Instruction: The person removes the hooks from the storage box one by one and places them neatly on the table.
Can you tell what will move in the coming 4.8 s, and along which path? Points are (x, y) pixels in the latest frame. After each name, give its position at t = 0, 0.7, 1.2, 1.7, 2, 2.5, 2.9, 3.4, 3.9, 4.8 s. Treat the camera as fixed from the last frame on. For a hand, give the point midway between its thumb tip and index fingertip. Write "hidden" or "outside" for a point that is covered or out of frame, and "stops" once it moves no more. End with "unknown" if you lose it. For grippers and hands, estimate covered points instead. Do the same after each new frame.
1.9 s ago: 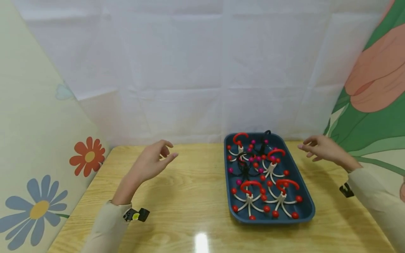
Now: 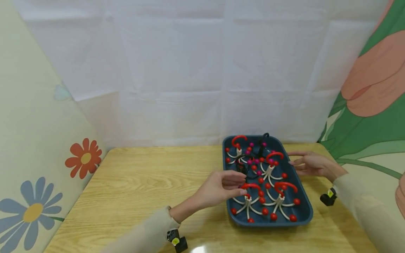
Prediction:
white multi-prong hook with red top and tips: (248, 202) (248, 202) (248, 202) (249, 201) (249, 197) (239, 187) (221, 171) (204, 160) (200, 157) (202, 154)
left hand: (232, 183) (235, 188) (234, 188) (234, 185) (234, 181) (222, 167) (203, 154) (187, 145) (184, 142) (186, 138)

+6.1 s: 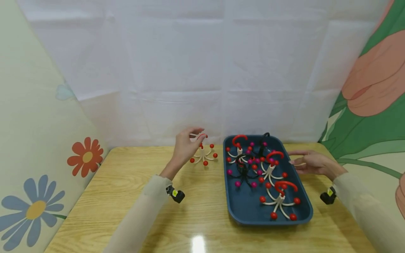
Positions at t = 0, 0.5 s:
left hand: (193, 132) (210, 137)

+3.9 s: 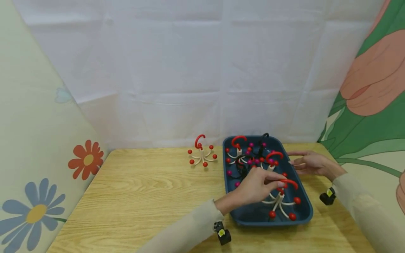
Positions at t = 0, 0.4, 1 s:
white multi-prong hook with red top and tips: (280, 197) (280, 192) (270, 177)
left hand: (271, 181) (269, 172) (256, 156)

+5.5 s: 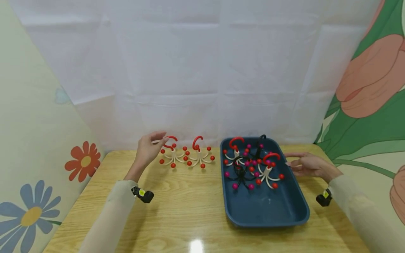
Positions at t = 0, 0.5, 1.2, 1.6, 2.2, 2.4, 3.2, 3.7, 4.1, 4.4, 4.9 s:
black multi-prong hook with magenta tips: (241, 175) (241, 175) (241, 175) (241, 175) (241, 175) (241, 175) (241, 175) (242, 175) (242, 174) (241, 172) (240, 167)
left hand: (155, 135) (165, 131) (198, 139) (213, 146) (223, 153) (224, 153) (230, 156) (229, 156) (230, 155) (230, 154) (227, 148)

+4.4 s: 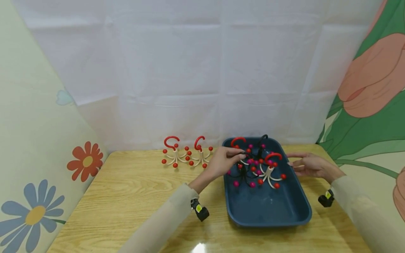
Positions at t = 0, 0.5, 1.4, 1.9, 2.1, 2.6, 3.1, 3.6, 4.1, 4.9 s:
black multi-prong hook with magenta tips: (243, 171) (242, 167) (223, 161) (209, 166) (206, 168) (203, 171) (203, 172) stops
left hand: (231, 154) (229, 149) (208, 142) (194, 148) (191, 151) (189, 154) (189, 155) (190, 157) (190, 157) (193, 149)

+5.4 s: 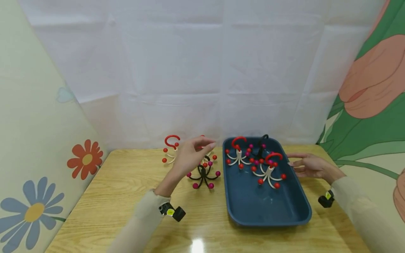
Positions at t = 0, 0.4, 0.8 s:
left hand: (203, 143) (216, 140) (227, 140)

